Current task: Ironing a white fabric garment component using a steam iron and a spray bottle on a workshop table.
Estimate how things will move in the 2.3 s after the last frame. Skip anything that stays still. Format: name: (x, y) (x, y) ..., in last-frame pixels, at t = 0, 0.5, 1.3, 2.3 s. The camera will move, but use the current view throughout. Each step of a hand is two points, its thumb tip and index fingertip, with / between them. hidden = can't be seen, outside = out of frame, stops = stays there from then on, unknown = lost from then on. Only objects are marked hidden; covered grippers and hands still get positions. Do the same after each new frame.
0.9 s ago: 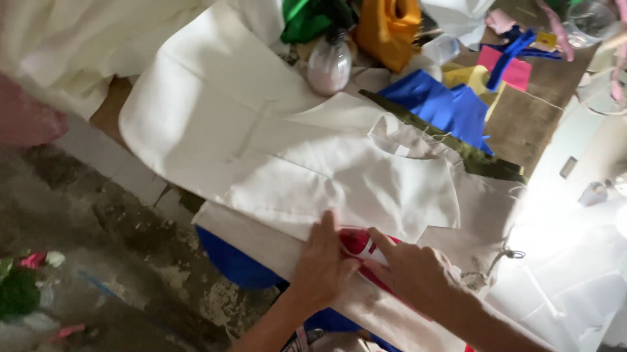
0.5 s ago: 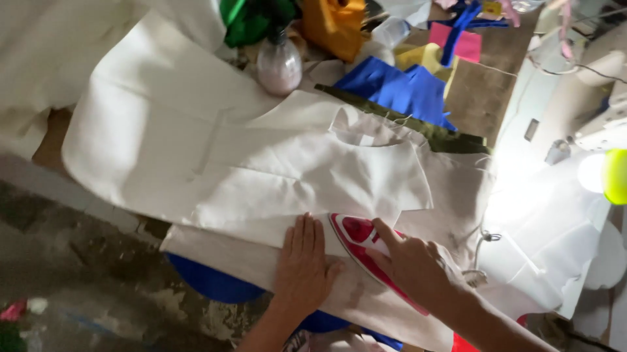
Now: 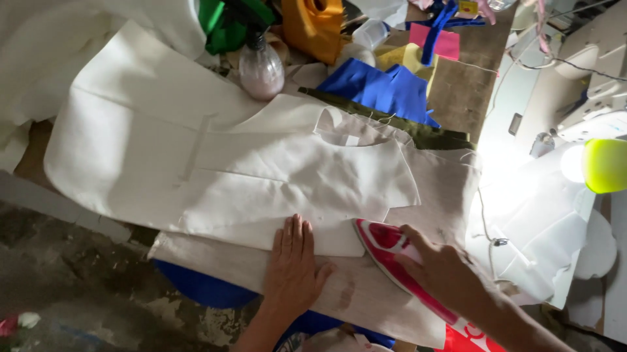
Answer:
red and white steam iron: (404, 262) (353, 253) (267, 248) (241, 241)
left hand: (333, 264)/(307, 223) (281, 251)/(262, 225) (121, 215)/(94, 227) (94, 207)/(97, 214)
right hand: (398, 256)/(398, 230) (347, 267)/(339, 234) (248, 256)/(254, 229) (216, 246)/(226, 223)

